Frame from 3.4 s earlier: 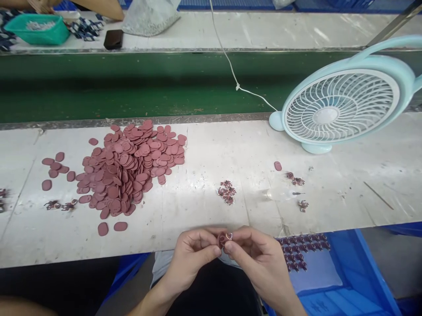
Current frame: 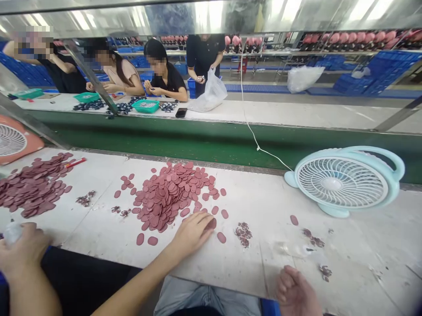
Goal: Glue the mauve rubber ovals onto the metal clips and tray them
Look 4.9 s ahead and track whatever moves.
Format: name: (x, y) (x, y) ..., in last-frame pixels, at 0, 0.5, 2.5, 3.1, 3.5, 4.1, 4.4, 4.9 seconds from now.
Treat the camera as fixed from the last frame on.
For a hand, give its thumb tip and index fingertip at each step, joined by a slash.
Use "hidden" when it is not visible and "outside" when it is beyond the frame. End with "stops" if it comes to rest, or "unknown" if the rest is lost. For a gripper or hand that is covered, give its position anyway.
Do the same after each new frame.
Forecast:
mauve rubber oval: (211, 225) (211, 223) (230, 268) (228, 266) (219, 258) (216, 258) (220, 261) (226, 265)
small maroon metal clip: hidden hidden hidden hidden hidden (245, 249) (244, 259) (231, 262)
left hand: (211, 231)/(216, 220) (208, 220)/(213, 217) (228, 268)/(233, 261) (225, 268)/(230, 258) (216, 258)/(221, 251) (213, 257)/(218, 251) (218, 262)/(222, 253) (224, 272)/(224, 258)
right hand: (297, 272)/(287, 270) (302, 250)/(290, 238) unknown

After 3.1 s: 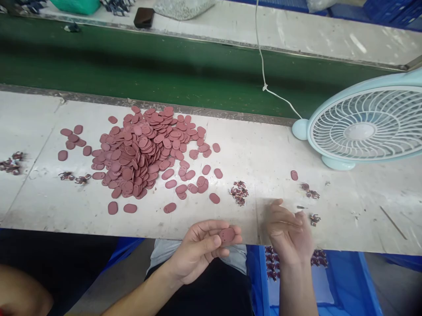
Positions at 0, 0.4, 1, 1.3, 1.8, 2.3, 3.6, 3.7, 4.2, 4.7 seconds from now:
mauve rubber oval: (227, 235) (215, 226) (210, 225) (216, 228) (224, 233) (224, 234) (228, 232) (228, 232) (323, 272) (317, 284)
small maroon metal clip: hidden hidden (242, 208) (242, 219) (231, 231) (231, 230) (235, 227) (235, 226) (333, 275) (323, 290)
left hand: (223, 237)/(228, 225) (211, 226)/(217, 217) (207, 225)/(213, 217) (214, 230)/(218, 219) (222, 242)/(222, 226) (222, 239)/(221, 241) (225, 234)/(227, 236) (222, 237)/(225, 235) (174, 211)/(173, 201) (194, 214)/(190, 213)
right hand: (300, 209)/(285, 200) (266, 213)/(263, 203) (245, 215)/(242, 206) (244, 223)/(240, 218) (231, 239)/(226, 228) (229, 237)/(225, 226) (234, 234)/(231, 227) (237, 232)/(233, 227) (334, 276)/(330, 271) (314, 280)/(317, 280)

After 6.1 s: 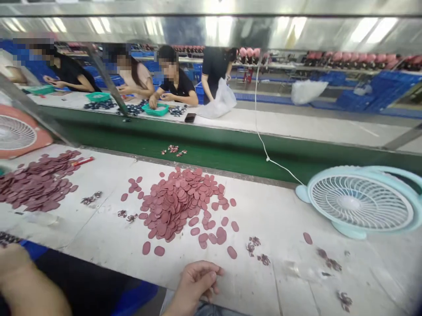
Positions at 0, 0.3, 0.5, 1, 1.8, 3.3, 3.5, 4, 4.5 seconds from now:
mauve rubber oval: hidden hidden hidden hidden hidden hidden hidden (255, 289) (245, 279)
handful of maroon metal clips: (174, 150) (174, 150) (174, 150) (192, 153) hidden (250, 214) stops
left hand: (217, 271)/(219, 271) (199, 263)/(205, 255) (101, 237)/(104, 239) unknown

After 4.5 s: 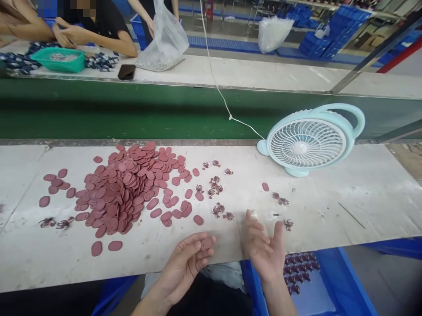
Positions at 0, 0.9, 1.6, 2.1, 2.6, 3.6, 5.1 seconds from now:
translucent glue bottle: (262, 215) (252, 257) (249, 260) (251, 263) (265, 216) stops
mauve rubber oval: (206, 243) (209, 249) (209, 249) (209, 250) (205, 248) (206, 246) (221, 245)
small maroon metal clip: hidden hidden hidden hidden hidden (218, 249) (228, 243)
left hand: (203, 242)/(206, 236) (205, 252)/(210, 241) (206, 254)/(211, 241) (205, 254)/(209, 240) (201, 252)/(205, 239) (205, 253)/(206, 240) (207, 247)/(208, 239)
right hand: (276, 219)/(255, 211) (235, 249)/(238, 238) (231, 250)/(236, 241) (232, 257)/(236, 244) (272, 213)/(263, 210) (222, 255)/(218, 245) (231, 247)/(229, 238)

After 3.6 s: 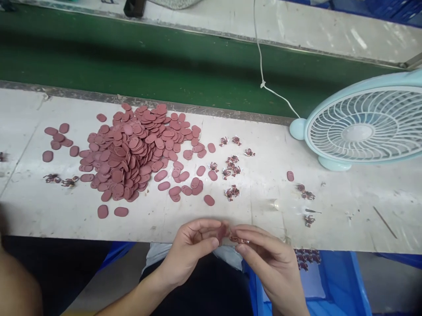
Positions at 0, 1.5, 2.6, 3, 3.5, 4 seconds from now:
mauve rubber oval: (222, 232) (238, 235) (309, 282) (301, 278) hidden hidden
small maroon metal clip: (236, 239) (248, 233) (316, 289) (306, 283) hidden hidden
mauve rubber oval: hidden hidden (192, 210) (199, 208) (190, 215) (222, 231)
left hand: (220, 239)/(221, 225) (223, 233)/(224, 224) (193, 203)/(194, 202) (204, 207)/(196, 198) (191, 210)/(191, 205) (218, 232)/(224, 222)
right hand: (240, 246)/(237, 235) (251, 238)/(250, 229) (306, 279)/(308, 278) (298, 274)/(302, 272) (334, 271)/(330, 274) (307, 203)/(289, 199)

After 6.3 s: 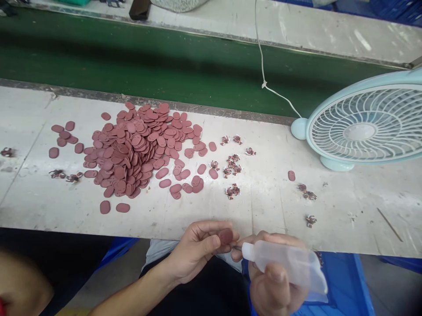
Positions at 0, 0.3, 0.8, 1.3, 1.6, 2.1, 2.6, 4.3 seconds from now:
translucent glue bottle: (285, 221) (286, 204) stops
mauve rubber oval: (225, 236) (220, 231) (209, 223) (212, 226) (220, 233) (221, 231) (224, 232) (314, 285)
small maroon metal clip: hidden hidden (236, 189) (238, 228) (228, 229) (226, 226) (230, 227) (320, 289)
left hand: (221, 237)/(231, 226) (217, 235)/(224, 219) (205, 223)/(209, 215) (209, 229)/(213, 216) (218, 237)/(218, 226) (219, 237)/(218, 239) (223, 236)/(222, 242) (199, 200)/(193, 197)

